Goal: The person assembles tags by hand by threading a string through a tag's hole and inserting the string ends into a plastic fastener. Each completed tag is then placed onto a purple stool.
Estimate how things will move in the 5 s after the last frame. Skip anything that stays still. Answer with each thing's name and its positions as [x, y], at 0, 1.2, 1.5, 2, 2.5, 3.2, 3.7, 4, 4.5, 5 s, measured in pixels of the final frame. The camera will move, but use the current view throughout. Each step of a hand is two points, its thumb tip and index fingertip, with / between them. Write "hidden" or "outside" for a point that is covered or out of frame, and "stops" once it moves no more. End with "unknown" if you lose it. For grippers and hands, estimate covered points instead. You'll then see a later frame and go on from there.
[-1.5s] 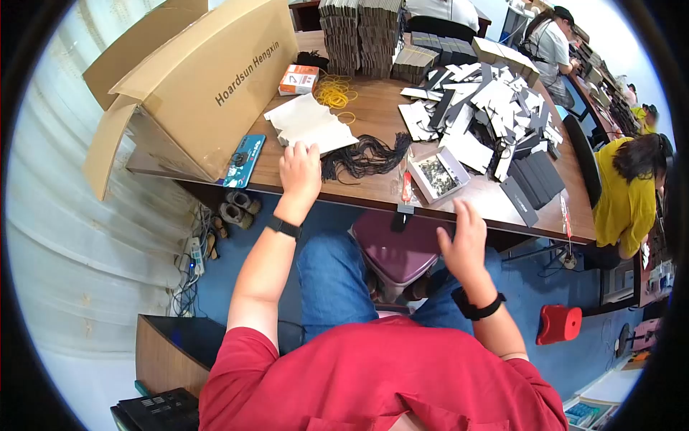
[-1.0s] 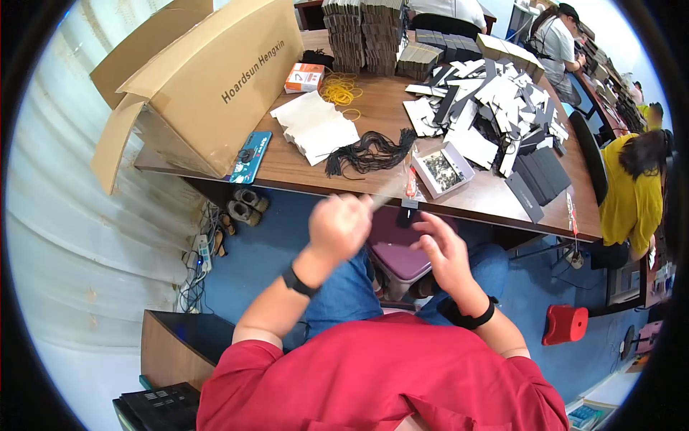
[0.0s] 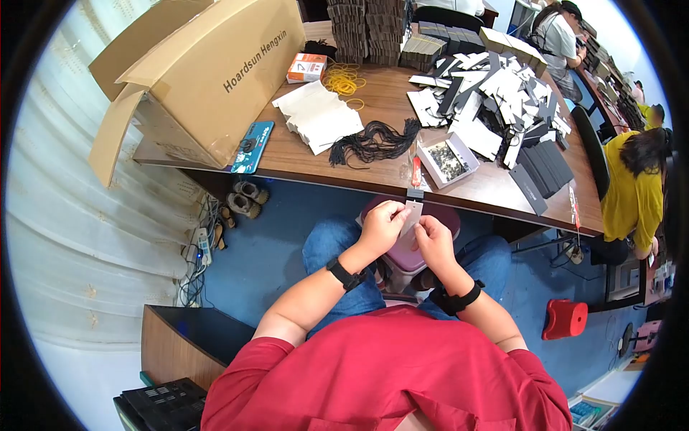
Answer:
small tag fastener: hidden hidden hidden hidden hidden [453, 163] [426, 227] [422, 229] [423, 228] hidden
left hand: [408, 211]/[405, 212] [381, 197]/[383, 194] [386, 196]/[390, 192] [233, 193]/[237, 186] [418, 230]/[424, 226] [405, 221]/[409, 217] [409, 224]/[414, 219] [410, 223]/[414, 220] [415, 229]/[419, 224] [411, 228]/[412, 231]
right hand: [416, 225]/[413, 227] [411, 232]/[410, 204] [389, 210]/[388, 179] [368, 210]/[379, 174] [453, 164]/[453, 164] [453, 168]/[453, 167] [432, 222]/[429, 226] [428, 227]/[425, 231] [422, 229]/[421, 233] [422, 231]/[425, 227]

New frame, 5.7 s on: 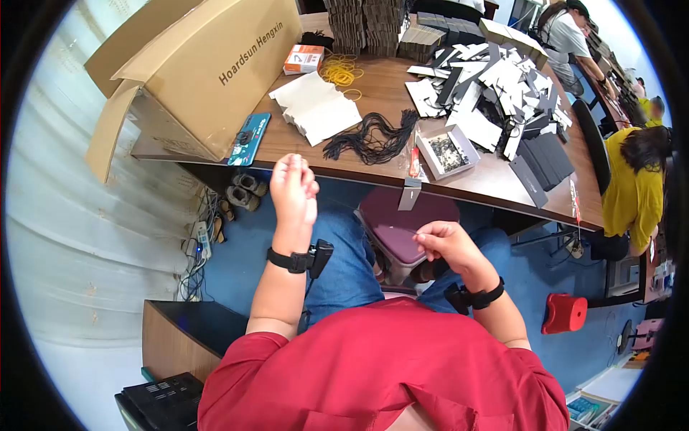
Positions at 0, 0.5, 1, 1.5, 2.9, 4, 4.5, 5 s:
left hand: [295, 157]/[298, 158] [394, 202]/[396, 206] [408, 218]/[408, 220] [410, 220]/[410, 220] [411, 232]/[413, 229] [412, 226]/[412, 221] [412, 220]/[414, 221] [410, 217]/[414, 218]
right hand: [419, 237]/[416, 240] [411, 233]/[406, 227] [425, 218]/[425, 213] [427, 226]/[425, 203] [420, 228]/[422, 223] [418, 231]/[422, 225] [423, 223]/[425, 219] [425, 223]/[429, 220]

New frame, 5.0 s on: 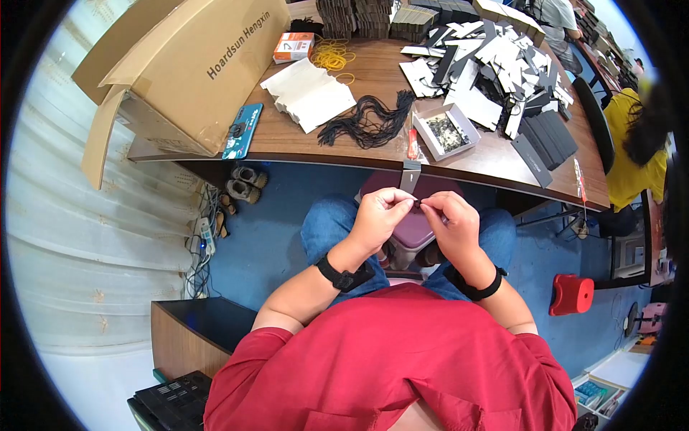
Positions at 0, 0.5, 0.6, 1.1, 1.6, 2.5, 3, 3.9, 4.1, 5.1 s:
thin black string: [417, 200] [424, 205] [423, 204] [421, 210] [419, 207] [415, 203] [409, 203] [405, 192] [408, 189] [410, 187]
left hand: [410, 201]/[414, 202] [413, 208]/[415, 204] [411, 206]/[413, 202] [415, 209]/[418, 208] [404, 204]/[403, 207] [408, 202]/[409, 200] [406, 189]/[408, 185] [408, 194]/[408, 191] [408, 196]/[408, 192] [405, 201]/[411, 204]
right hand: [426, 206]/[429, 203] [436, 211]/[434, 210] [440, 205]/[435, 203] [426, 214]/[431, 209] [431, 216]/[427, 192] [419, 206]/[421, 202] [419, 189]/[418, 190] [420, 191]/[416, 171] [417, 191]/[415, 174] [417, 182]/[420, 176]

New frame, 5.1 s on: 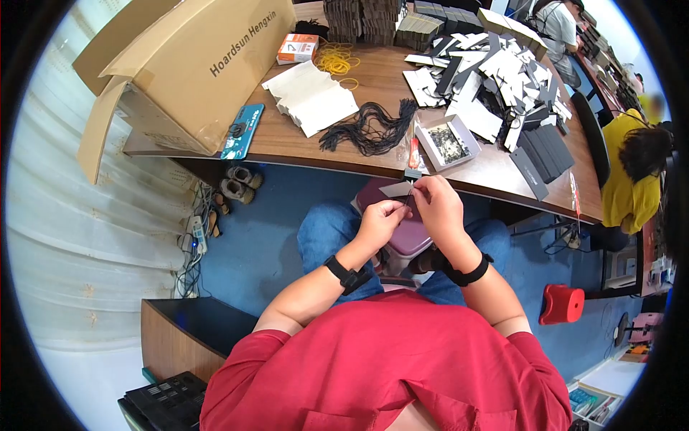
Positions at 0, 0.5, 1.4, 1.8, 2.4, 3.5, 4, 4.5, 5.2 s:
pale paper hang tag: [396, 190] [397, 214] [411, 212] [407, 225] [401, 244] [422, 225] [420, 246] [426, 259] [437, 241]
thin black string: [410, 196] [403, 217] [414, 199] [399, 224] [423, 219] [439, 211] [431, 220] [433, 223] [448, 208]
left hand: [404, 210]/[409, 212] [397, 223]/[401, 228] [388, 216]/[391, 225] [397, 218]/[405, 217] [413, 227]/[421, 222] [418, 231]/[414, 211] [425, 222]/[436, 213] [427, 227]/[440, 226] [429, 233]/[438, 233]
right hand: [418, 192]/[421, 186] [408, 207]/[411, 202] [439, 200]/[424, 179] [403, 230]/[399, 213] [418, 220]/[413, 222] [451, 202]/[451, 199] [441, 214]/[436, 218] [443, 206]/[440, 206] [466, 189]/[460, 191]

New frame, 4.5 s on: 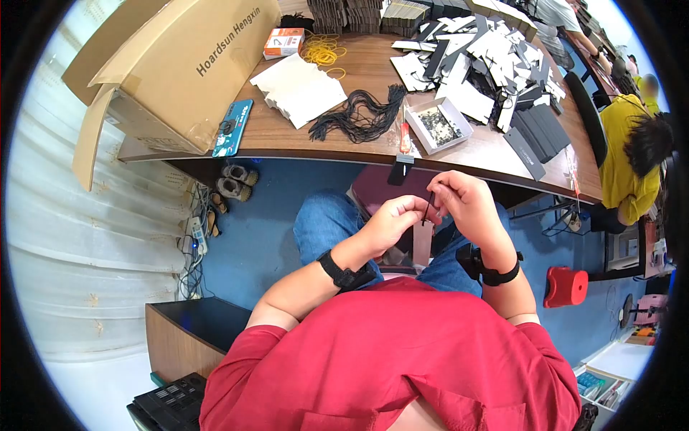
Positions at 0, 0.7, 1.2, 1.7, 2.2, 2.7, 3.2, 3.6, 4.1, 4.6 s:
pale paper hang tag: [422, 244] [432, 225] [395, 248] [486, 69] hidden hidden hidden hidden hidden hidden
thin black string: [427, 207] [441, 191] [489, 135] [524, 89] hidden hidden hidden hidden hidden hidden
pale paper hang tag: hidden hidden hidden hidden hidden [416, 178] [402, 191] [403, 187] [405, 175] [404, 170]
left hand: [422, 211]/[434, 210] [424, 217]/[433, 217] [421, 230]/[430, 227] [356, 151]/[358, 147] [300, 124]/[293, 115] [380, 194]/[379, 192] [397, 183]/[397, 178] [397, 174]/[395, 174] [396, 174]/[385, 176] [362, 122]/[362, 119]
right hand: [436, 188]/[433, 188] [459, 170]/[452, 172] [428, 235]/[415, 215] [519, 100]/[515, 99] [477, 145]/[478, 131] [422, 188]/[414, 179] [404, 198]/[407, 201] [405, 191]/[408, 197] [441, 134]/[443, 132] [419, 144]/[421, 144]

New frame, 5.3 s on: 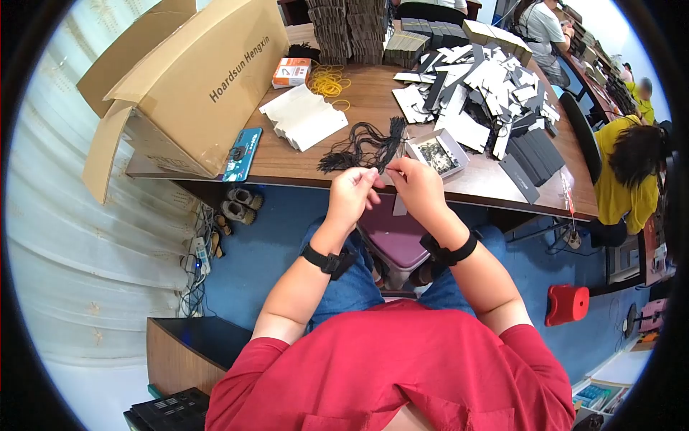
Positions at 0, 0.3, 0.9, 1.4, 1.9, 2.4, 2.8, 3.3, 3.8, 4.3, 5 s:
thin black string: [382, 167] [377, 196] [400, 219] [406, 223] [400, 226] [403, 213] [406, 203] [405, 201] [405, 199] [400, 205] [406, 228]
left hand: [375, 174]/[379, 178] [346, 145]/[358, 147] [395, 201]/[409, 209] [400, 204]/[412, 212] [395, 192]/[402, 192] [403, 213]/[414, 201] [396, 207]/[401, 203] [398, 211]/[404, 201] [397, 209]/[403, 204] [390, 212]/[392, 214] [393, 232]/[396, 229]
right hand: [390, 173]/[392, 170] [391, 218]/[394, 216] [406, 229]/[406, 226] [405, 238]/[407, 235] [401, 245]/[404, 245] [444, 163]/[448, 157] [443, 158]/[442, 158] [440, 158]/[440, 157] [437, 158]/[436, 158] [440, 152]/[435, 149] [446, 148]/[442, 135]

